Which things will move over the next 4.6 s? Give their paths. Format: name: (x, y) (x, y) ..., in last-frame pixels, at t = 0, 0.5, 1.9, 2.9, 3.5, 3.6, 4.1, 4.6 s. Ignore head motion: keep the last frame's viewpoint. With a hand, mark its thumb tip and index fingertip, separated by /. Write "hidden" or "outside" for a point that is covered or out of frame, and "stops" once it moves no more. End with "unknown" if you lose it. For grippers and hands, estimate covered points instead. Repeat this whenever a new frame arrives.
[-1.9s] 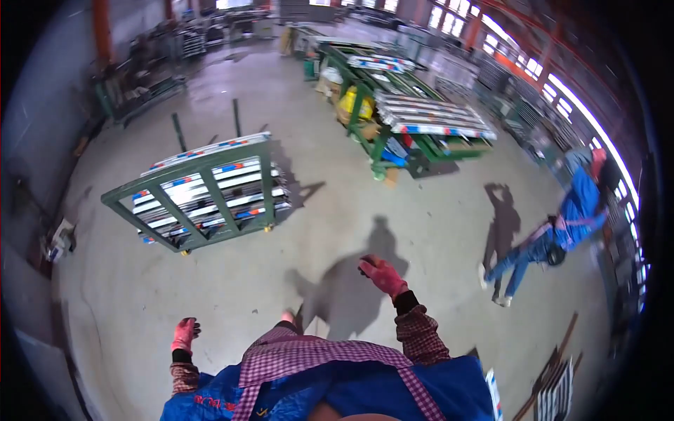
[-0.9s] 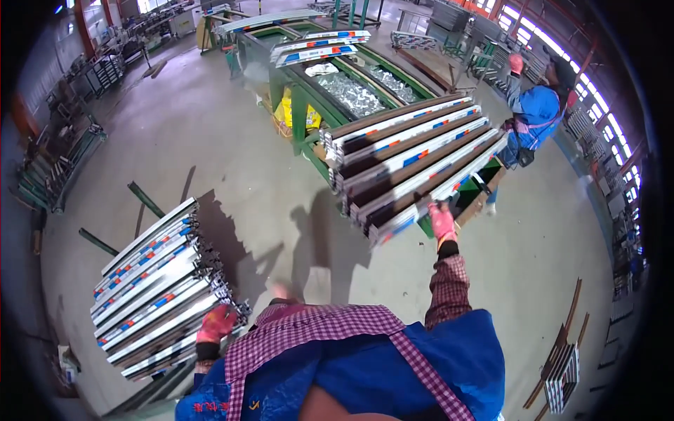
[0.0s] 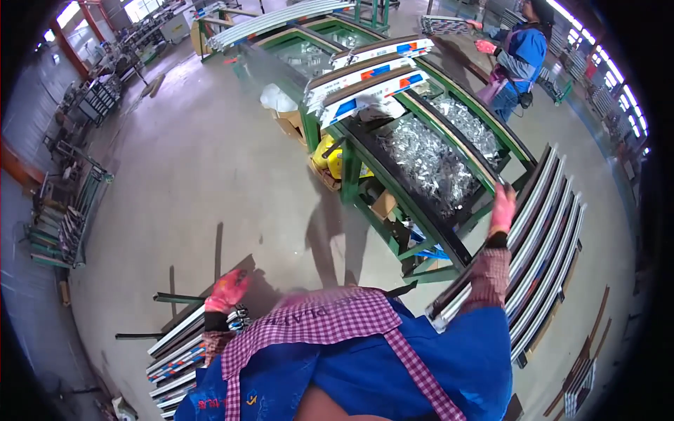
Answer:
short mitred aluminium profile: (374, 97) (374, 97) (377, 89) (382, 95) (365, 84) (345, 72) (309, 68) (299, 138)
long mitred aluminium profile: hidden hidden (284, 21) (315, 55) (286, 30) (286, 30) (286, 30) (284, 53)
bunch of long aluminium profiles: (279, 20) (279, 20) (279, 20) (290, 26) (249, 47) stops
left hand: (249, 281)/(246, 270) (186, 211)/(184, 210) (236, 52)/(239, 52) (252, 52)/(245, 45) (302, 43)/(309, 50) (290, 45)/(322, 49) (284, 35)/(321, 37) (268, 86)/(277, 78)
right hand: (500, 185)/(501, 180) (372, 100)/(376, 111) (372, 84)/(382, 89) (372, 87)/(393, 102) (376, 75)/(378, 77) (358, 55)/(361, 63) (352, 38)/(345, 24) (300, 145)/(310, 135)

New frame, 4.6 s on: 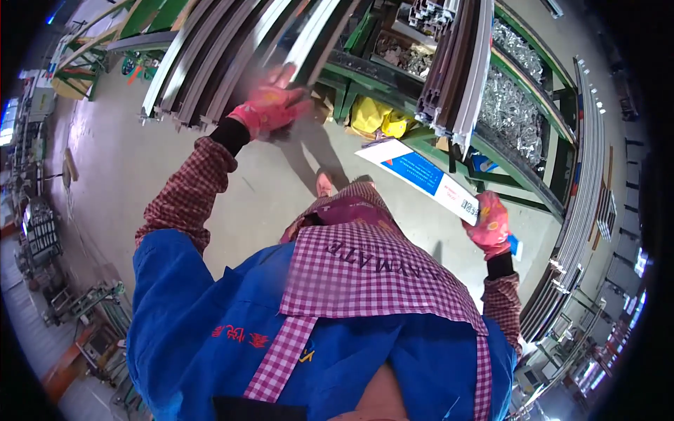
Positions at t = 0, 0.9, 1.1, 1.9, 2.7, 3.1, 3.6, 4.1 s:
short mitred aluminium profile: (434, 186) (404, 208) (403, 210) (397, 214) (390, 211) (390, 209) (396, 201) (395, 199)
long mitred aluminium profile: (316, 37) (344, 80) (344, 78) (345, 73) (341, 77) (336, 80) (334, 85) (328, 88)
left hand: (303, 107)/(304, 82) (334, 120)/(331, 115) (338, 127)/(330, 116) (342, 131)/(329, 110) (343, 126)/(331, 113) (338, 126)/(325, 108) (303, 151)/(298, 146) (299, 168)/(300, 160)
right hand: (466, 216)/(475, 201) (431, 232)/(440, 213) (433, 236)/(441, 216) (425, 236)/(435, 216) (420, 235)/(430, 212) (421, 234)/(429, 212) (423, 223)/(429, 204) (426, 222)/(432, 203)

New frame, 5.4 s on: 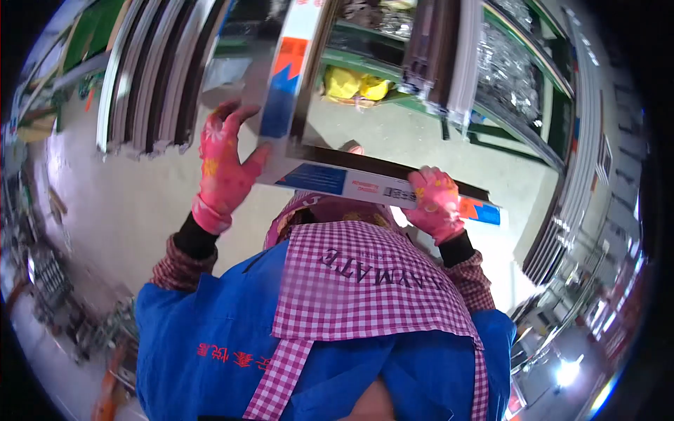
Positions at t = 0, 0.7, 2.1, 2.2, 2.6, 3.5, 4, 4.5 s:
short mitred aluminium profile: (374, 184) (379, 181) (435, 196) (432, 198) (428, 200) stops
long mitred aluminium profile: (295, 58) outside (464, 49) (461, 48) (446, 51) (433, 41) (436, 47) (433, 42)
long mitred aluminium profile: hidden hidden (523, 138) (518, 136) (513, 139) (505, 142) (504, 144) (517, 151)
left hand: (266, 149)/(261, 115) (428, 188)/(442, 171) (420, 202)/(440, 185) (420, 202)/(439, 186) (419, 201)/(437, 186) (419, 207)/(436, 189) (417, 204)/(435, 188) (413, 202)/(433, 186)
right hand: (403, 202)/(411, 182) (460, 197)/(468, 180) (513, 170)/(497, 162) (508, 167)/(493, 160) (502, 174)/(492, 164) (498, 174)/(489, 161) (498, 175)/(490, 158) (502, 216)/(499, 216)

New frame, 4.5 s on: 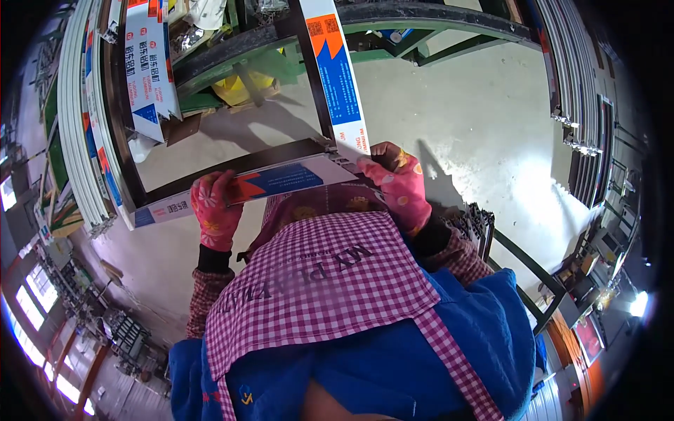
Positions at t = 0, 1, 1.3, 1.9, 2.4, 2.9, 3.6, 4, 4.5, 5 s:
short mitred aluminium profile: (240, 186) (237, 187) (241, 184) (236, 185) (252, 162) (263, 153) (203, 196) (229, 180) stops
long mitred aluminium profile: (101, 111) (97, 117) (100, 110) (83, 132) (89, 93) (94, 81) (67, 116) (97, 88) (99, 82) (100, 83)
long mitred aluminium profile: (329, 53) (318, 54) (330, 49) outside outside outside (88, 42) (64, 76) (67, 53) (68, 48)
short mitred aluminium profile: (142, 65) (142, 65) (142, 65) (142, 65) (142, 65) (142, 65) (147, 92) (285, 89) (329, 101) (328, 97)
left hand: (239, 192)/(231, 172) (237, 193)/(230, 173) (239, 191)/(233, 172) (251, 190)/(241, 173) (184, 153)/(166, 108) (144, 55)/(138, 54) (94, 163)/(88, 138) (126, 155)/(105, 140) (133, 152)/(103, 139) (131, 153)/(103, 140)
right hand: (363, 159)/(363, 161) (360, 163)/(355, 154) (388, 72)/(385, 46) (334, 98)/(341, 66) (344, 90)/(357, 59) (341, 89)/(365, 59) (96, 125)/(73, 126) (262, 93)/(254, 80) (322, 119)/(318, 89) (326, 115)/(317, 80)

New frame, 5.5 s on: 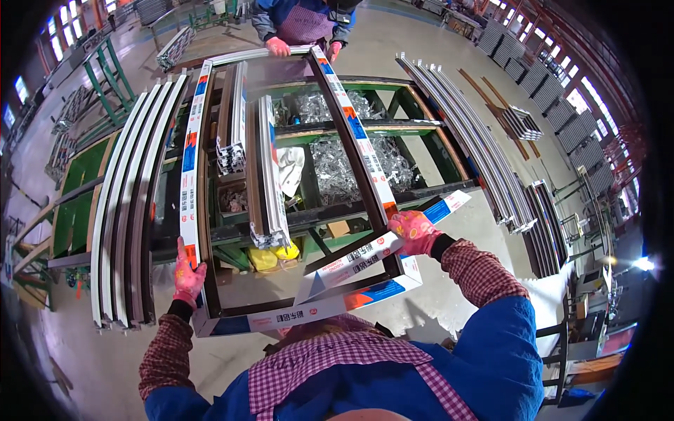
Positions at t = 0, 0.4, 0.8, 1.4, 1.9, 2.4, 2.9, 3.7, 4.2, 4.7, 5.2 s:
long mitred aluminium profile: (193, 184) (189, 194) (187, 204) (190, 189) (190, 192) (190, 192) (190, 192) (190, 192) (190, 192) hidden hidden
long mitred aluminium profile: (362, 153) (355, 148) (346, 142) (356, 147) (355, 162) stops
short mitred aluminium profile: (379, 247) (381, 244) (377, 242) (378, 243) (378, 240) (379, 243) (376, 245) (333, 300) (332, 304) (332, 307) (332, 314)
long mitred aluminium profile: (145, 195) (145, 195) (145, 195) (145, 195) (145, 195) (144, 196) (154, 199) (197, 238) (202, 246) (204, 253) (207, 257)
left hand: (201, 265)/(177, 236) (203, 266)/(177, 241) (202, 268)/(176, 242) (204, 267)/(178, 239) (129, 271)/(111, 257) (148, 283)/(129, 275) (165, 296)/(150, 288) (212, 269)/(199, 263) (210, 272)/(187, 241) stops
right hand: (394, 251)/(392, 229) (393, 248)/(391, 227) (388, 248)/(389, 228) (391, 250)/(389, 227) (392, 247)/(392, 227) (392, 251)/(390, 230) (390, 254)/(387, 229) (368, 294)/(359, 270) (365, 297)/(355, 273) (371, 291)/(356, 268) (371, 299)/(356, 277)

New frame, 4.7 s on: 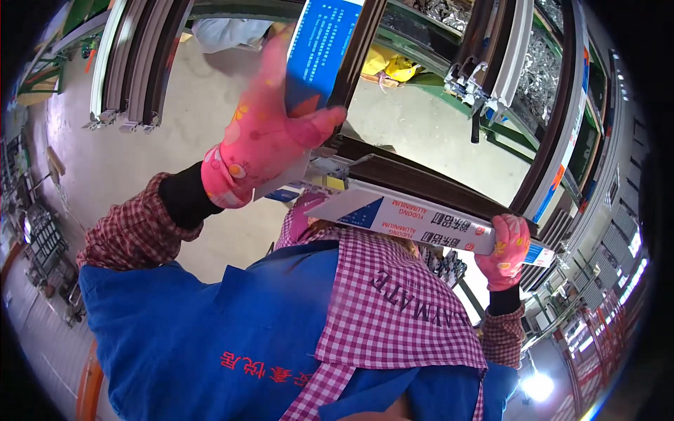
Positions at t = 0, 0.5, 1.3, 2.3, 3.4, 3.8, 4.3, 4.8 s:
short mitred aluminium profile: (434, 216) (428, 223) (434, 217) (438, 216) (426, 208) (427, 192) (426, 199) (430, 214)
long mitred aluminium profile: (329, 53) (329, 61) (323, 59) (327, 62) (316, 75) (278, 128) (301, 73) (307, 71)
left hand: (339, 114)/(312, 30) (338, 118)/(321, 33) (326, 119)/(315, 33) (324, 121)/(313, 35) (340, 102)/(329, 24) (323, 102)/(314, 32) (318, 113)/(307, 35) (311, 123)/(294, 42)
right hand: (480, 241)/(494, 218) (472, 246)/(486, 223) (470, 238)/(490, 215) (465, 238)/(476, 204) (454, 235)/(465, 207) (449, 228)/(460, 207) (443, 226)/(456, 204) (452, 238)/(462, 204)

